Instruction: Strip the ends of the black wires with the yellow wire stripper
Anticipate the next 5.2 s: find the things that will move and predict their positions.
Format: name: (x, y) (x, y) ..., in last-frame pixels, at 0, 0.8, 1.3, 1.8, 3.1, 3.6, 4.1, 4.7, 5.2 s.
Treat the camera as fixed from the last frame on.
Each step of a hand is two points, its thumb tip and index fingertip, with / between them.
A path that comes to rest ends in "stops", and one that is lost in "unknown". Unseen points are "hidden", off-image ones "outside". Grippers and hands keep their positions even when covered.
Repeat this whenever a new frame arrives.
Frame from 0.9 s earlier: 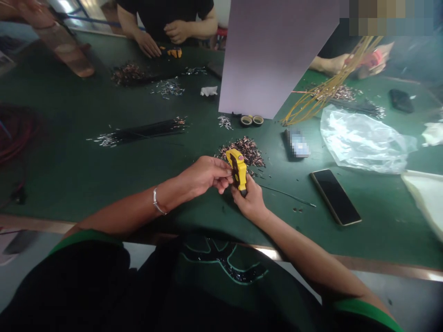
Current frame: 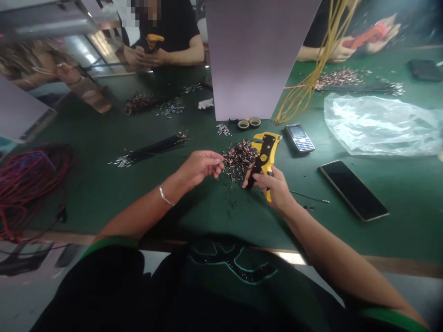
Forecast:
yellow wire stripper: (264, 159) (275, 154) (273, 155) (259, 162) (253, 163) (253, 163) (251, 165) (260, 163) (262, 162)
short black wire piece: hidden hidden hidden (233, 155) (244, 164) (245, 165) (244, 165) (243, 166) (240, 162)
left hand: (223, 162)/(223, 160) (235, 173)/(236, 174) (235, 174)/(236, 176) (233, 153)/(230, 151) (244, 165)/(242, 161) (245, 166)/(242, 161) (245, 167)/(243, 163) (242, 164)/(238, 158) (241, 160)/(235, 154)
right hand: (254, 176)/(253, 168) (262, 169)/(265, 163) (260, 169)/(263, 164) (250, 180)/(250, 171) (245, 185)/(245, 176) (246, 185)/(246, 178) (244, 183)/(248, 182) (247, 179)/(251, 177) (250, 178)/(251, 170)

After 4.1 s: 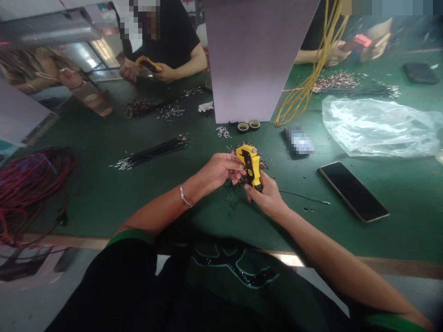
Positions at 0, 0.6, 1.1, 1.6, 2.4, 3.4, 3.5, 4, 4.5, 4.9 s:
yellow wire stripper: (251, 167) (259, 164) (261, 164) (265, 161) (261, 162) (260, 163) (260, 164) (260, 164) (255, 167) (261, 162)
short black wire piece: (244, 167) (243, 167) (240, 164) (239, 164) (245, 181) (241, 179) (241, 180) (239, 180) (236, 169) (237, 164)
left hand: (244, 169)/(243, 164) (242, 166)/(238, 160) (241, 161)/(235, 156) (240, 170)/(239, 161) (239, 182)/(245, 180) (234, 179)/(241, 180) (235, 179)/(242, 182) (240, 180)/(239, 180) (234, 169)/(232, 167) (238, 173)/(240, 161)
right hand: (244, 185)/(248, 183) (247, 180)/(251, 178) (250, 179)/(251, 172) (252, 181)/(253, 168) (249, 184)/(249, 171) (248, 185)/(247, 173) (247, 184)/(248, 173) (248, 186)/(248, 174) (245, 189)/(245, 176) (248, 184)/(250, 172)

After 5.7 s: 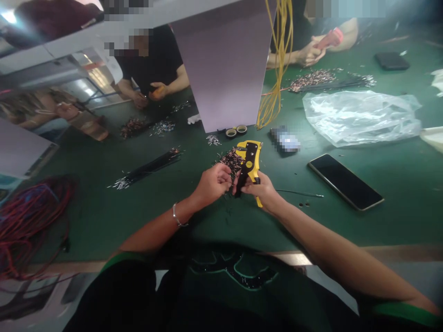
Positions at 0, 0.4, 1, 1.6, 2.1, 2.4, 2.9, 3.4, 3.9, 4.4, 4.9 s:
yellow wire stripper: (250, 166) (255, 162) (256, 162) (255, 161) (255, 161) (254, 162) (242, 173) (242, 173) (240, 173) stops
left hand: (228, 186)/(229, 174) (230, 183)/(227, 172) (229, 185)/(230, 173) (234, 186)/(233, 185) (231, 186)/(230, 186) (225, 175)/(224, 175) (227, 170)/(227, 170) (229, 174)/(231, 176) (229, 176)/(230, 181) (230, 179)/(230, 183) (230, 180)/(231, 183)
right hand: (241, 190)/(240, 175) (246, 188)/(243, 171) (246, 186)/(244, 172) (247, 185)/(245, 171) (247, 187)/(243, 172) (244, 189)/(242, 173) (236, 197)/(235, 183) (236, 198)/(234, 188) (239, 196)/(237, 190) (238, 195)/(238, 192) (238, 194)/(240, 193)

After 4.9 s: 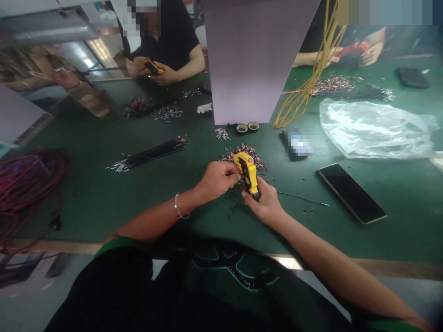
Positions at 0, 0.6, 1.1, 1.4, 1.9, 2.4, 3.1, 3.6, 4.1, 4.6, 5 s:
yellow wire stripper: (248, 173) (249, 173) (265, 163) (269, 161) (272, 160) (271, 161) (268, 163) (267, 163) (266, 163) (258, 168) (259, 168)
short black wire piece: (239, 174) (240, 173) (234, 164) hidden hidden hidden hidden hidden hidden hidden hidden
left hand: (239, 176)/(240, 180) (240, 176)/(241, 178) (231, 166)/(235, 165) (223, 165)/(224, 167) (220, 175)/(221, 177) (218, 174)/(219, 176) (221, 176)/(221, 176) (219, 175)/(218, 174) (219, 172)/(219, 172) (239, 162)/(236, 164) (245, 166)/(242, 167)
right hand: (244, 192)/(247, 191) (243, 191)/(250, 191) (253, 181)/(255, 172) (256, 179)/(258, 170) (258, 177)/(260, 168) (258, 177)/(259, 169) (255, 178)/(258, 170) (255, 178)/(257, 172) (254, 179)/(256, 171) (247, 185)/(248, 177) (247, 186)/(247, 180)

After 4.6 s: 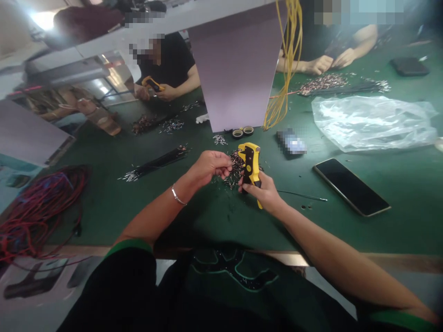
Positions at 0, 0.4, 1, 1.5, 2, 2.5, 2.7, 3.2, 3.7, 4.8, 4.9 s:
yellow wire stripper: (251, 168) (251, 168) (248, 169) (248, 169) (246, 170) (250, 168) (250, 168) (249, 169) (249, 168) (276, 152) (277, 152)
left hand: (233, 164)/(230, 165) (239, 167)/(235, 168) (242, 169)/(238, 171) (241, 169)/(237, 170) (239, 171)/(237, 171) (241, 169)/(238, 170) (242, 169)/(239, 170) (241, 169)/(240, 170) (243, 169)/(241, 169) (235, 163)/(236, 163) (240, 176)/(244, 175)
right hand: (242, 185)/(243, 177) (242, 185)/(242, 180) (241, 188)/(242, 182) (242, 188)/(245, 185) (241, 188)/(246, 186) (243, 186)/(246, 183) (243, 187)/(247, 184) (242, 186)/(249, 186) (242, 185)/(250, 185) (260, 167)/(264, 162) (261, 166)/(266, 161)

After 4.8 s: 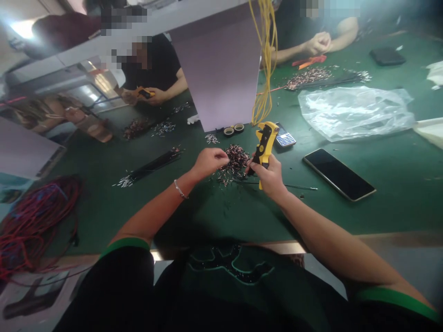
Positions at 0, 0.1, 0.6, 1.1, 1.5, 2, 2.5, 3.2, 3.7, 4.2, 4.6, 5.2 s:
yellow wire stripper: (264, 148) (266, 147) (267, 145) (268, 144) (273, 142) (271, 144) (259, 151) (250, 159) (250, 160) (239, 171) (230, 175) (195, 179)
left hand: (228, 161)/(228, 161) (234, 173)/(237, 172) (241, 187)/(243, 184) (241, 182)/(241, 183) (245, 180)/(245, 181) (218, 176)/(218, 177) (213, 169)/(212, 167) (223, 171)/(225, 167) (245, 196)/(250, 165) (244, 203)/(249, 170) (234, 188)/(235, 177) (196, 183)/(214, 175)
right hand: (250, 163)/(255, 158) (252, 162)/(256, 156) (255, 160)/(257, 154) (255, 160)/(257, 153) (259, 156)/(263, 150) (257, 159)/(261, 153) (248, 167)/(251, 160) (240, 174)/(241, 166) (239, 177)/(240, 171) (234, 181)/(231, 167) (231, 185)/(226, 169) (232, 181)/(224, 165)

